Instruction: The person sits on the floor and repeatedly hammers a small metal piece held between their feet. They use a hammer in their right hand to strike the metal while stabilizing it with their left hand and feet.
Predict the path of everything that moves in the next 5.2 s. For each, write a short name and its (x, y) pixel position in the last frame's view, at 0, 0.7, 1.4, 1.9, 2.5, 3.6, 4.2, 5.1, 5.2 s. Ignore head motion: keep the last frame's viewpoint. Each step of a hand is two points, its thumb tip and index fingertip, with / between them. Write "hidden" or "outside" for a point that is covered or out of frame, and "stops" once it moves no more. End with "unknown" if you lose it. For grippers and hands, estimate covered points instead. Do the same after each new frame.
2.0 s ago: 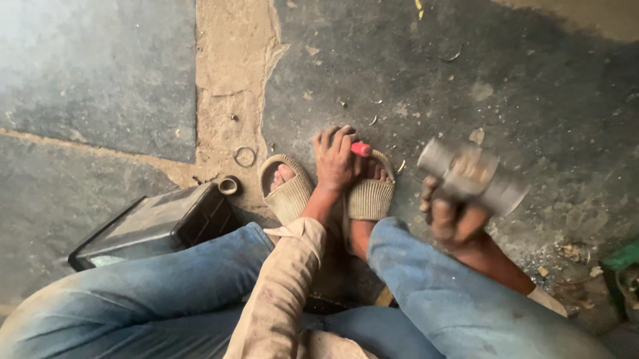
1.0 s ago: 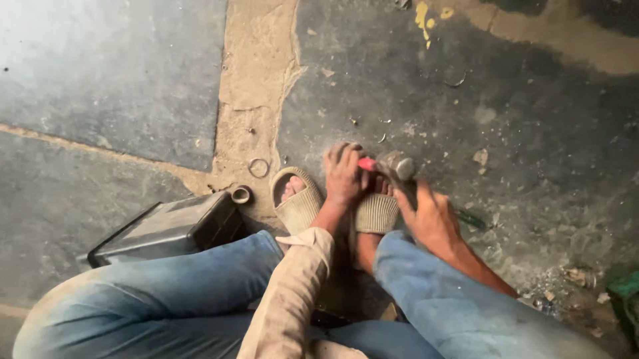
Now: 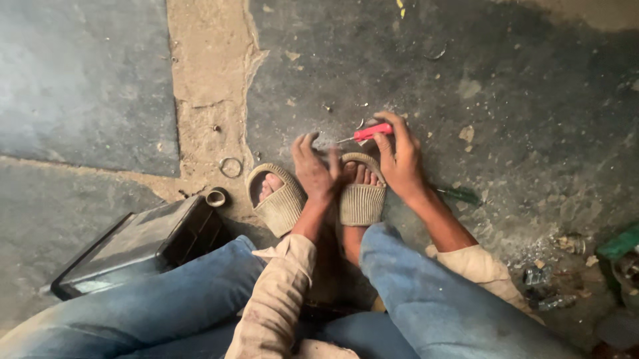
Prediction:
hammer with wooden handle: (393, 145) (393, 145) (390, 150) (392, 149) (458, 240) (399, 153) (408, 137) stops
red-handled screwdriver: (366, 134) (350, 137) (342, 141) (341, 150) (348, 143) (341, 138) (359, 123) (344, 144) (345, 144)
left hand: (332, 145)/(313, 133) (321, 141)/(320, 129) (342, 150)/(336, 131) (346, 146)/(340, 137) (352, 137)/(344, 129) (350, 135)/(339, 122) (354, 140)/(323, 119) (345, 143)/(324, 122) (348, 146)/(334, 122)
right hand: (379, 133)/(381, 118) (354, 142)/(350, 118) (386, 167)/(407, 146) (396, 174)/(404, 164) (397, 200)/(411, 176) (400, 167)/(420, 155) (360, 118)/(367, 99) (341, 148)/(345, 133) (339, 149)/(345, 133)

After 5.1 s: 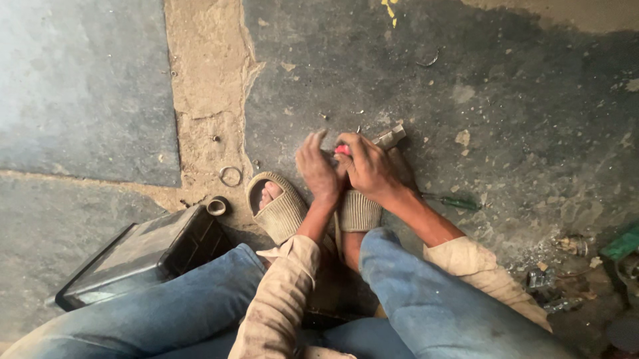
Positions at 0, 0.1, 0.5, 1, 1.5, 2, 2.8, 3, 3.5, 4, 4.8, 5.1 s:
hammer with wooden handle: (396, 155) (396, 155) (396, 155) (399, 160) (412, 174) (470, 200) (420, 160) (410, 152) (390, 136) (390, 136) (386, 155) (385, 161)
red-handled screwdriver: (342, 151) (343, 151) (345, 157) (348, 152) (347, 152) (347, 151) (354, 134) (357, 137) (352, 144) (349, 139) (353, 146) (349, 147)
left hand: (344, 149)/(322, 129) (347, 152)/(333, 130) (348, 159)/(340, 141) (351, 151)/(342, 136) (351, 151)/(343, 137) (352, 150)/(342, 137) (350, 148)/(331, 134) (349, 147)/(325, 132) (349, 150)/(326, 132) (348, 149)/(327, 125) (350, 152)/(343, 134) (350, 147)/(343, 135)
right hand: (339, 155)/(343, 140) (337, 156)/(343, 141) (357, 164)/(361, 137) (400, 166)/(405, 163) (414, 193)/(426, 170) (421, 196)/(418, 185) (355, 128)/(358, 116) (365, 133)/(368, 123) (355, 148)/(358, 134) (348, 144)/(352, 129) (352, 155)/(366, 116) (382, 173)/(400, 155)

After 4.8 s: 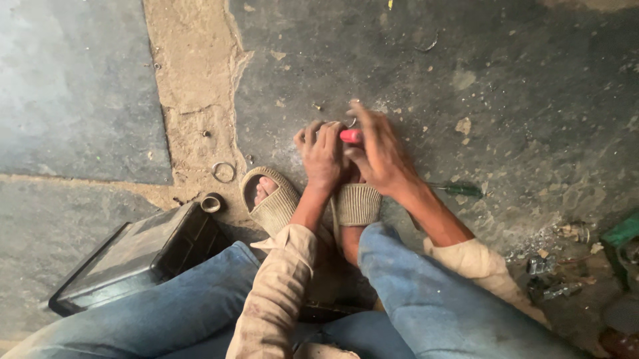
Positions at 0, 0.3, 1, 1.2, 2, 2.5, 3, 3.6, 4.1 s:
hammer with wooden handle: (384, 145) (383, 151) (380, 155) (471, 167) (481, 149) (403, 127) (402, 116) stops
red-handled screwdriver: (349, 136) (346, 137) (346, 131) (349, 130) (343, 126) (344, 130) (356, 113) (348, 126) (339, 124)
left hand: (347, 142)/(340, 124) (347, 138)/(339, 125) (351, 126)/(342, 116) (350, 129)/(340, 119) (347, 122)/(332, 107) (348, 125)/(338, 117) (355, 128)/(322, 104) (344, 136)/(311, 116) (341, 138)/(328, 115)
right hand: (348, 146)/(362, 105) (381, 163)/(399, 144) (390, 170)/(399, 158) (442, 204)/(424, 181) (446, 183)/(427, 157) (395, 144)/(420, 127) (366, 100)/(364, 89) (353, 126)/(354, 114) (337, 129)/(339, 111)

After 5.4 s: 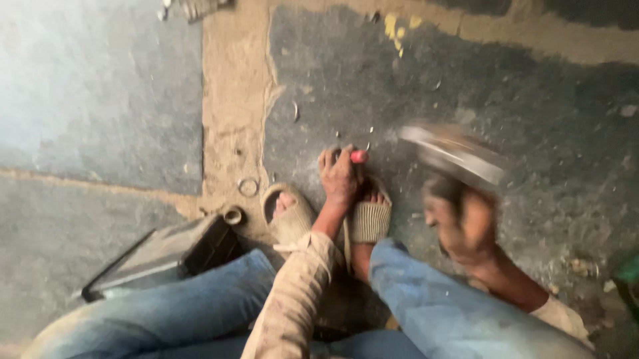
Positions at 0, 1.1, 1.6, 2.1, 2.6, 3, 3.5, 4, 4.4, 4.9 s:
hammer with wooden handle: (454, 168) (394, 144) (394, 144) (394, 144) (394, 144) (393, 164) (398, 157) (391, 161) (390, 162) (404, 155)
red-handled screwdriver: (357, 157) (357, 161) (371, 147) (361, 154) (362, 153) (357, 155) (342, 155) (334, 154) (338, 148) (350, 151)
left hand: (360, 155)/(354, 141) (359, 159)/(354, 145) (362, 157)/(337, 140) (357, 162)/(336, 144) (357, 162)/(351, 145) (355, 162)/(351, 144) (345, 161)/(345, 147) (340, 163)/(340, 150) (342, 161)/(338, 147) (352, 158)/(346, 145)
right hand: (432, 201)/(427, 186) (375, 175)/(394, 143) (375, 144)/(380, 133) (361, 156)/(368, 142) (363, 158)/(370, 132) (387, 176)/(403, 161) (393, 170)/(406, 158) (387, 173)/(400, 160) (386, 174)/(398, 162) (399, 170)/(404, 170)

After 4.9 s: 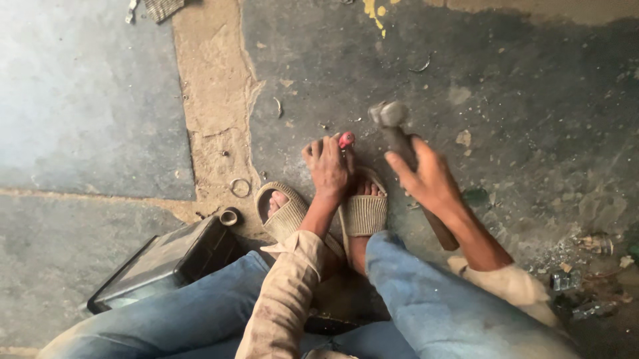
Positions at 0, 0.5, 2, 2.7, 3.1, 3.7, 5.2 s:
hammer with wooden handle: (397, 142) (415, 128) (390, 177) (390, 177) (390, 177) (390, 177) (387, 166)
red-handled screwdriver: (344, 140) (350, 138) (361, 123) (362, 138) (358, 144) (348, 143) (342, 150)
small metal part: hidden hidden (344, 153) (332, 160) (335, 162) (334, 164) hidden
left hand: (348, 146)/(340, 133) (353, 145)/(344, 133) (360, 150)/(332, 129) (345, 150)/(316, 133) (316, 150)/(309, 140) (315, 152)/(314, 145) (346, 154)/(340, 140)
right hand: (395, 157)/(401, 155) (414, 151)/(412, 157) (359, 110)/(360, 101) (367, 139)/(371, 126) (359, 145)/(363, 132) (343, 148)/(348, 133) (382, 170)/(388, 165)

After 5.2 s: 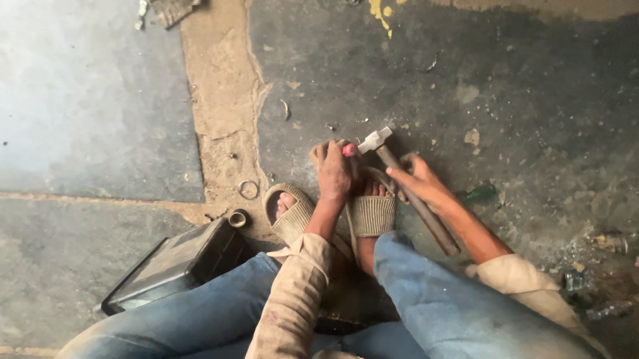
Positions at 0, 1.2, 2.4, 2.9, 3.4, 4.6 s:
hammer with wooden handle: (393, 166) (480, 170) (382, 126) stops
red-handled screwdriver: (348, 151) (349, 147) (350, 151) (362, 149) (350, 162) hidden
small metal part: hidden hidden hidden (341, 166) (334, 177) (334, 178)
left hand: (352, 154)/(347, 140) (354, 148)/(349, 138) (354, 155)/(347, 139) (357, 162)/(327, 145) (351, 172)/(317, 160) (351, 178)/(315, 162)
right hand: (389, 170)/(395, 165) (410, 191)/(424, 167) (360, 169)/(370, 131) (363, 155)/(367, 137) (350, 168)/(353, 149) (339, 182)/(338, 169)

